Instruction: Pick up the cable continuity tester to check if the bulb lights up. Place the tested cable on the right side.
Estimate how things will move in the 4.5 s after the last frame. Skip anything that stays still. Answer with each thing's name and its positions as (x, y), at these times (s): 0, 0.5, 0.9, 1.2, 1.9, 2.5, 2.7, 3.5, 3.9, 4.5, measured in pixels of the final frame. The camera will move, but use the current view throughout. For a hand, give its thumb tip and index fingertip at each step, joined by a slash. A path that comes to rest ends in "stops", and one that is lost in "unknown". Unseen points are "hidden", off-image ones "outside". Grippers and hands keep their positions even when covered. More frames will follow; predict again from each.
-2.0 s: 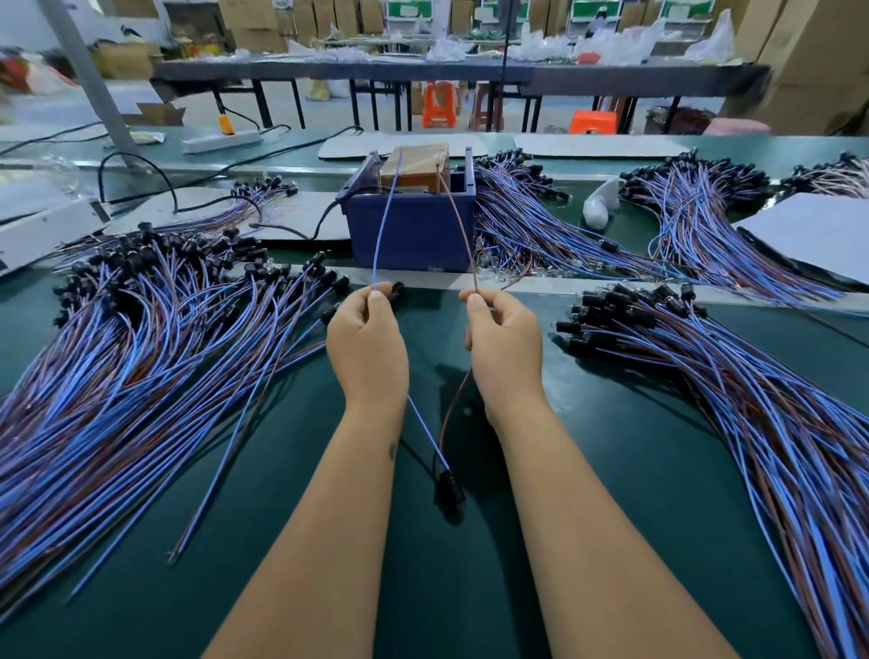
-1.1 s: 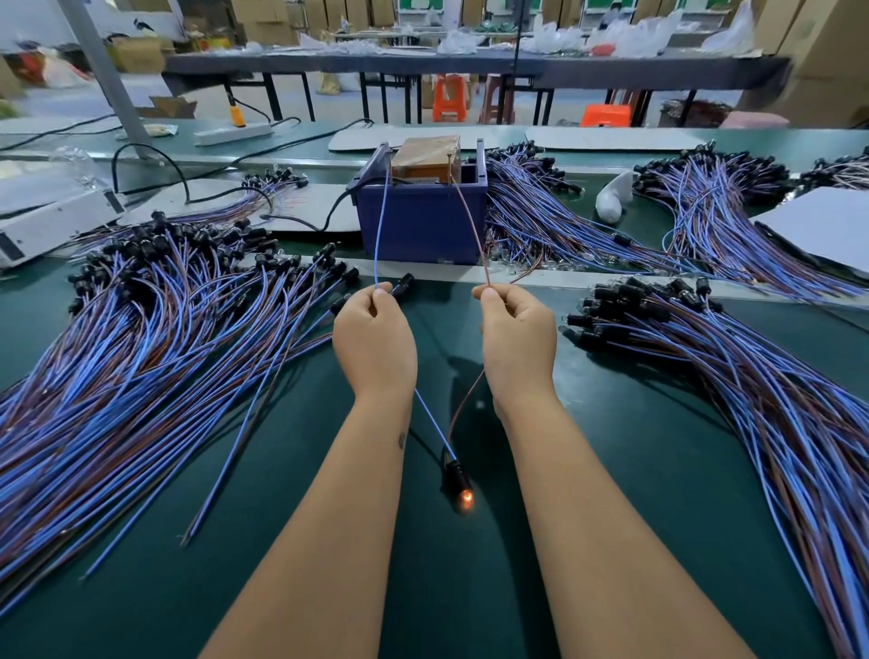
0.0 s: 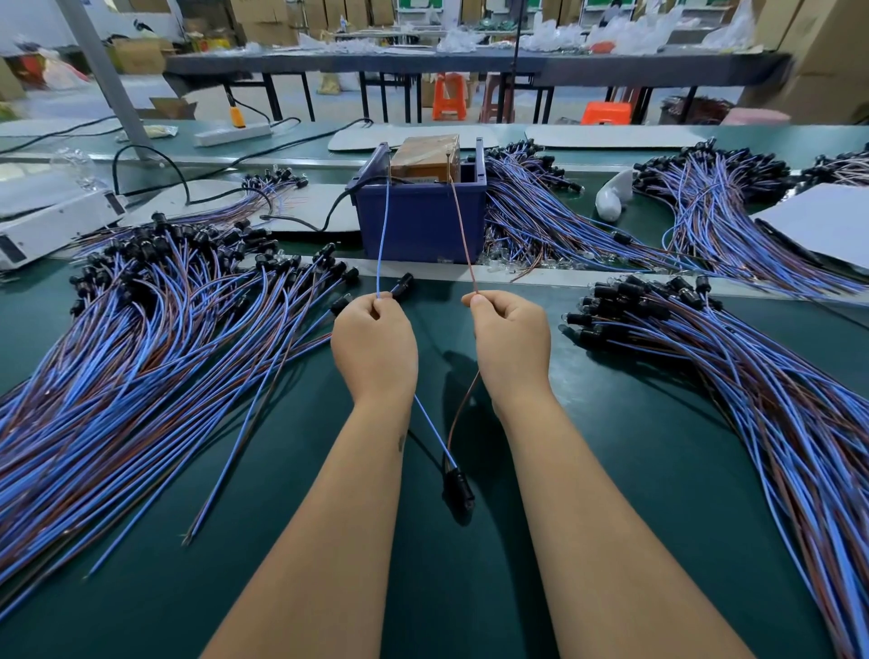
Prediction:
blue and brown wire lead with bulb: (420, 404) (419, 404) (416, 400) (415, 400) (415, 398) (419, 394) (424, 382) (521, 315) (756, 420) hidden
blue and brown wire lead with bulb: (304, 349) (304, 349) (304, 349) (304, 349) (304, 349) (304, 349) (304, 349) (304, 349) (304, 349) (322, 347)
left hand: (376, 306)/(399, 309) (380, 306)/(380, 332) (369, 303)/(391, 317) (366, 306)/(392, 294) (367, 306)/(393, 314) (395, 295)/(417, 280) (436, 294)/(455, 288) (557, 326)/(554, 309) (667, 434)/(726, 409) (427, 313)/(436, 289)
right hand: (480, 300)/(460, 302) (480, 304)/(467, 316) (472, 299)/(452, 295) (469, 298)/(450, 294) (468, 297)/(448, 293) (474, 291)/(455, 302) (438, 304)/(434, 331) (625, 256)/(602, 257) (668, 308)/(639, 277) (506, 305)/(508, 269)

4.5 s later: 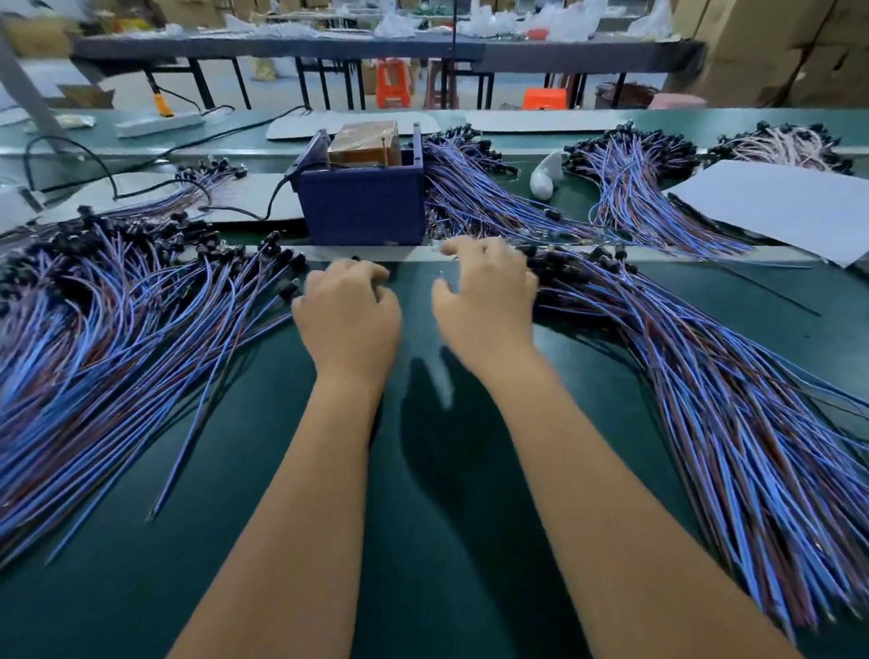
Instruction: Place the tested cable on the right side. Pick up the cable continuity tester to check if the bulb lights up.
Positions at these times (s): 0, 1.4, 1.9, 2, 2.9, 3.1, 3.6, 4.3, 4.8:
blue and brown wire lead with bulb: (272, 329) (360, 298) (442, 329) (434, 341) (414, 338) (414, 335) (414, 326) stops
left hand: (372, 290)/(380, 268) (341, 241)/(372, 279) (369, 265)/(385, 261) (378, 271)/(402, 270) (331, 274)/(354, 268) (321, 275)/(344, 270) (315, 266)/(329, 255) (307, 291)/(321, 268) (317, 284)/(332, 259)
right hand: (445, 277)/(445, 245) (421, 263)/(384, 276) (422, 269)/(412, 264) (405, 286)/(396, 285) (425, 281)/(411, 272) (430, 280)/(417, 271) (425, 276)/(413, 268) (432, 268)/(418, 253) (438, 272)/(426, 257)

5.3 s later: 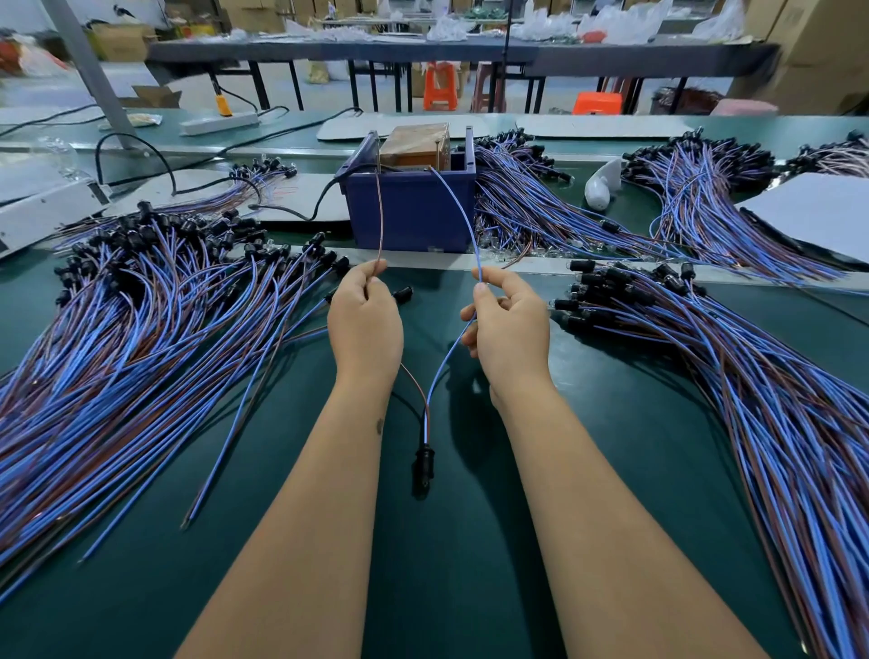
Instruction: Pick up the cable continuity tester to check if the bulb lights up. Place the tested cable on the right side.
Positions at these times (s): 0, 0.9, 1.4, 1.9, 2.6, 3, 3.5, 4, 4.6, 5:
blue and brown wire lead with bulb: (459, 340) (456, 341) (429, 350) (432, 260) (602, 357) (791, 330) hidden hidden hidden hidden
blue and brown wire lead with bulb: (300, 337) (300, 337) (300, 337) (300, 337) (300, 337) (300, 337) (307, 346) (466, 295) (485, 322) (446, 328)
blue and brown wire lead with bulb: hidden hidden hidden hidden hidden hidden hidden (341, 354) (275, 387) (272, 383)
left hand: (367, 285)/(386, 262) (370, 288)/(389, 262) (426, 277)/(438, 284) (365, 241)/(386, 262) (579, 375)/(571, 357) (508, 332)/(517, 322) (376, 319)/(377, 299) (431, 251)/(444, 312) (347, 303)/(349, 326) (381, 273)/(412, 285)
right hand: (485, 287)/(471, 269) (485, 286)/(474, 269) (434, 291)/(419, 303) (444, 282)/(438, 283) (605, 280)/(600, 260) (713, 291)/(717, 247) (451, 314)/(443, 307) (479, 278)/(443, 293) (480, 289)/(473, 283) (445, 303)/(439, 300)

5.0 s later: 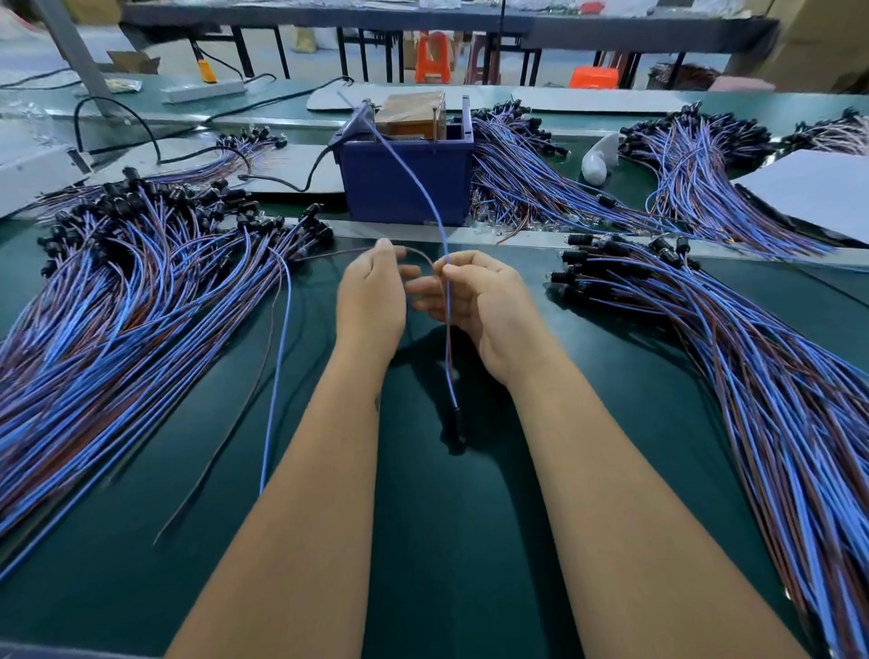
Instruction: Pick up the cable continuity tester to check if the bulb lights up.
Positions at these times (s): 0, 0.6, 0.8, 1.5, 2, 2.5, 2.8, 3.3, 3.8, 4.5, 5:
blue and brown wire lead with bulb: (447, 292) (437, 315) (450, 307) (444, 287) (454, 289) (449, 294) (449, 294) (446, 296) (447, 297) (444, 303) (443, 305)
left hand: (377, 242)/(409, 255) (403, 264)/(414, 244) (390, 246)/(404, 237) (376, 238)/(391, 232) (358, 237)/(370, 230) (358, 236)/(366, 228) (359, 237)/(367, 230) (373, 248)/(382, 238) (381, 256)/(388, 249) (384, 257)/(391, 251) (366, 254)/(371, 245)
right hand: (443, 273)/(437, 269) (429, 273)/(421, 283) (449, 277)/(436, 264) (456, 244)/(448, 244) (476, 257)/(467, 259) (465, 261)/(458, 266) (463, 260)/(454, 266) (458, 260)/(451, 268) (454, 267)/(446, 273) (449, 274)/(441, 282) (450, 273)/(441, 279)

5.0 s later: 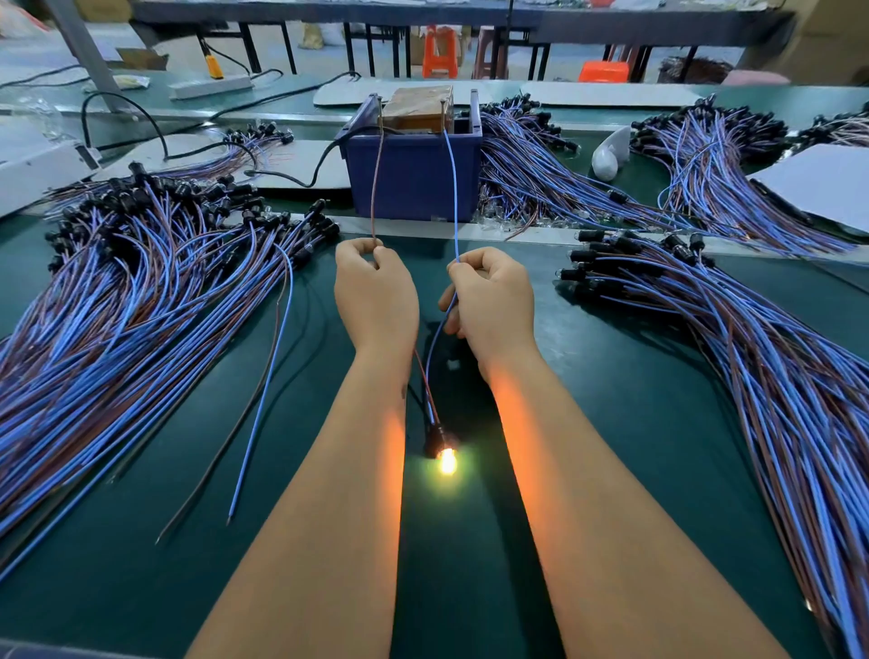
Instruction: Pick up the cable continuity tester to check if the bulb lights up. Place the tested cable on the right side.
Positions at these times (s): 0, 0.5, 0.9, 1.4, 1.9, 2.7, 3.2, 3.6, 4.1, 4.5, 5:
blue and brown wire lead with bulb: (452, 302) (438, 328) (434, 267) (540, 248) (739, 354) hidden hidden hidden hidden hidden hidden
blue and brown wire lead with bulb: hidden hidden hidden hidden hidden hidden hidden (246, 333) (334, 307) (356, 289) (347, 255)
blue and brown wire lead with bulb: hidden hidden hidden hidden hidden hidden hidden hidden (325, 271) (310, 267) (303, 268)
left hand: (373, 249)/(378, 241) (417, 257)/(432, 252) (400, 227)/(403, 239) (531, 253)/(535, 251) (556, 320)/(590, 314) (338, 290)/(307, 259) (307, 282)/(291, 281) (310, 239)/(316, 235) (405, 266)/(419, 299) (406, 262)/(384, 232) (335, 249)/(352, 246)
right hand: (458, 269)/(449, 276) (432, 277)/(425, 282) (417, 297)/(423, 319) (617, 197)/(592, 184) (749, 286)/(718, 256) (434, 292)/(413, 292) (437, 287)/(416, 289) (438, 286)/(417, 290) (470, 256)/(472, 240) (462, 273)/(480, 246) (497, 239)/(474, 253)

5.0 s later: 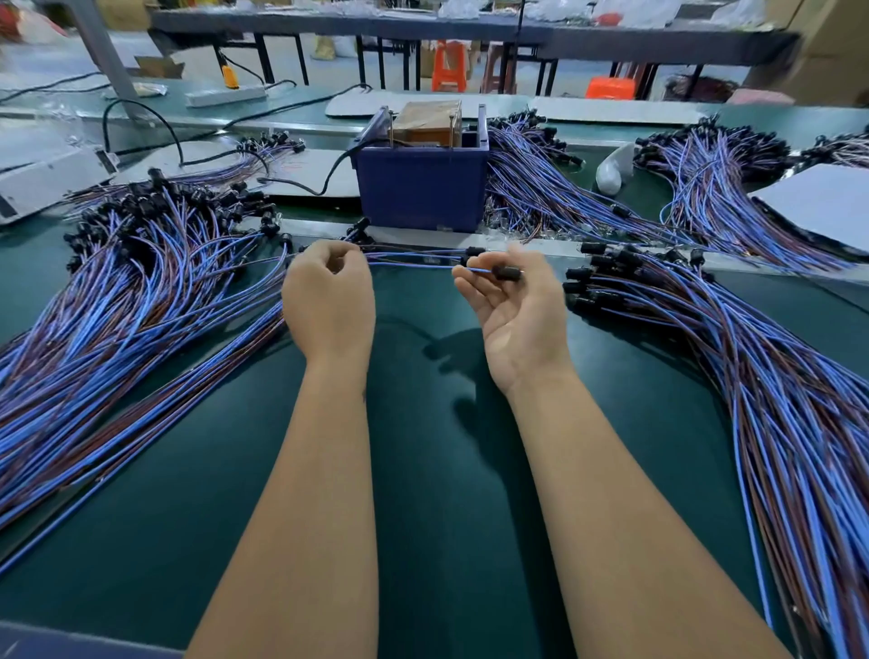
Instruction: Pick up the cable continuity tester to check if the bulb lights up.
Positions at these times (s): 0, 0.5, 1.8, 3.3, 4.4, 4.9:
blue and brown wire lead with bulb: (356, 262) (350, 249) (473, 325) stops
left hand: (344, 256)/(361, 254) (376, 250)/(410, 258) (489, 296)/(489, 320) (398, 261)/(420, 243) (383, 257)/(401, 240) (384, 256)/(402, 237)
right hand: (501, 250)/(478, 264) (422, 322)/(410, 304) (473, 270)/(464, 280) (495, 268)/(481, 250) (495, 270)/(481, 250) (489, 270)/(475, 248)

